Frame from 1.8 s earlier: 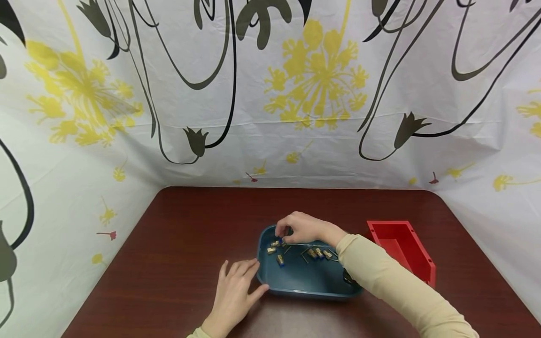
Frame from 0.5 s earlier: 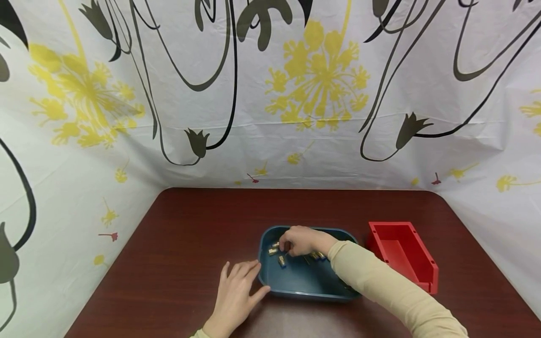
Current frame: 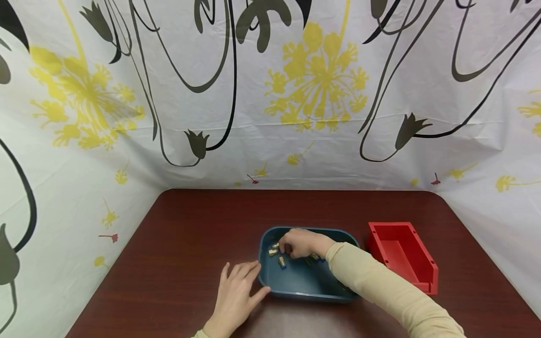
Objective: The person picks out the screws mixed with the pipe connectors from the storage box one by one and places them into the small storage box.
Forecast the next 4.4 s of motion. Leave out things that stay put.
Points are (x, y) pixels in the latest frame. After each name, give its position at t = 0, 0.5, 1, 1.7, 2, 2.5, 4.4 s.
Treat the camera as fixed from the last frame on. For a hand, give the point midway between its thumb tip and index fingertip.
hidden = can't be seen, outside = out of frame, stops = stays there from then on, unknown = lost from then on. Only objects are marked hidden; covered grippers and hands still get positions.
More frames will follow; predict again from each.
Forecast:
thin metal screw: hidden hidden hidden hidden (283, 250) (284, 246) (365, 222)
right hand: (292, 254) (291, 255) (291, 256) (292, 257) (290, 253) (291, 248) (368, 225)

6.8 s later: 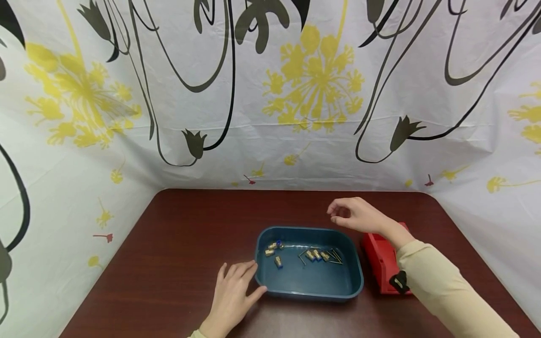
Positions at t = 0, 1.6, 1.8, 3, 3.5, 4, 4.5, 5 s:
right hand: (335, 218) (284, 250) (285, 249) (288, 250) (291, 252) (294, 255) stops

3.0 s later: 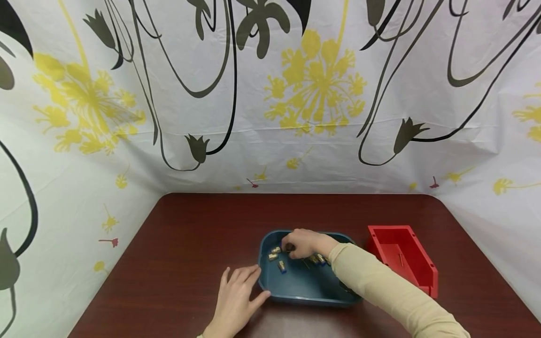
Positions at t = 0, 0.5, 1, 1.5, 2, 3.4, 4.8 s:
thin metal screw: hidden hidden hidden hidden hidden (306, 232) (385, 232)
right hand: (291, 254) (294, 256) (297, 259) (297, 260) (295, 261) (311, 234) (390, 233)

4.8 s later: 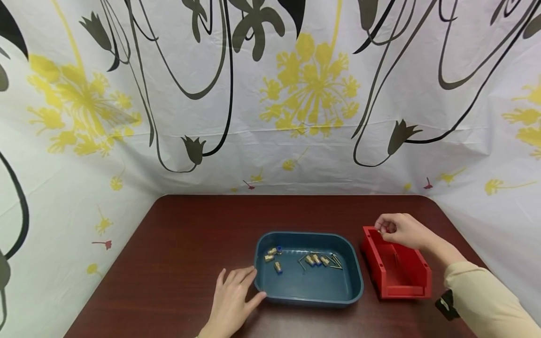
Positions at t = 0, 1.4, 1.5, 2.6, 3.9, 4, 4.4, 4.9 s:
right hand: (385, 233) (340, 225) (333, 225) (294, 249) (303, 261) (303, 262) (300, 262) (297, 262)

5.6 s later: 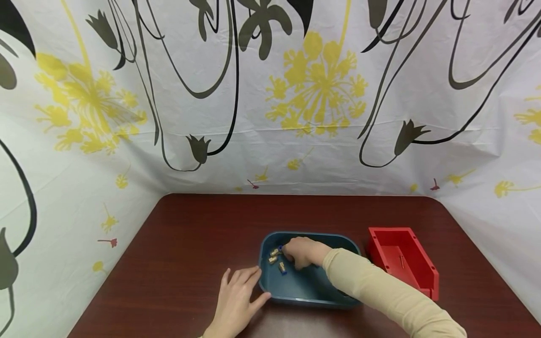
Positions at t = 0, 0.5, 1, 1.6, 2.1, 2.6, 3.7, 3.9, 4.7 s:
thin metal screw: hidden hidden (295, 242) (319, 229) (355, 223) (386, 231) hidden hidden hidden
right hand: (300, 264) (297, 254) (297, 245) (323, 232) (358, 225) (390, 234) (387, 234) (373, 228) (303, 238)

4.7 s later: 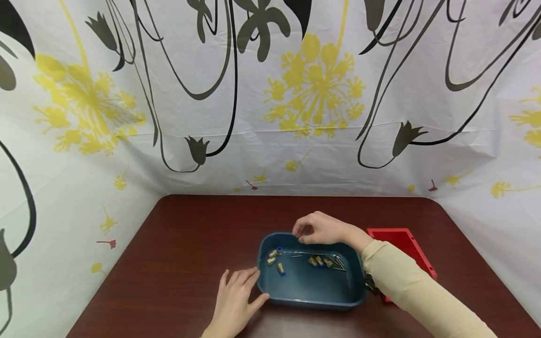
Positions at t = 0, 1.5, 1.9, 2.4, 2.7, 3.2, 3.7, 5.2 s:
thin metal screw: (297, 256) hidden hidden hidden hidden hidden hidden (309, 239)
right hand: (301, 239) (297, 254) (297, 255) (298, 257) (300, 259) (299, 263) (297, 262) (312, 243)

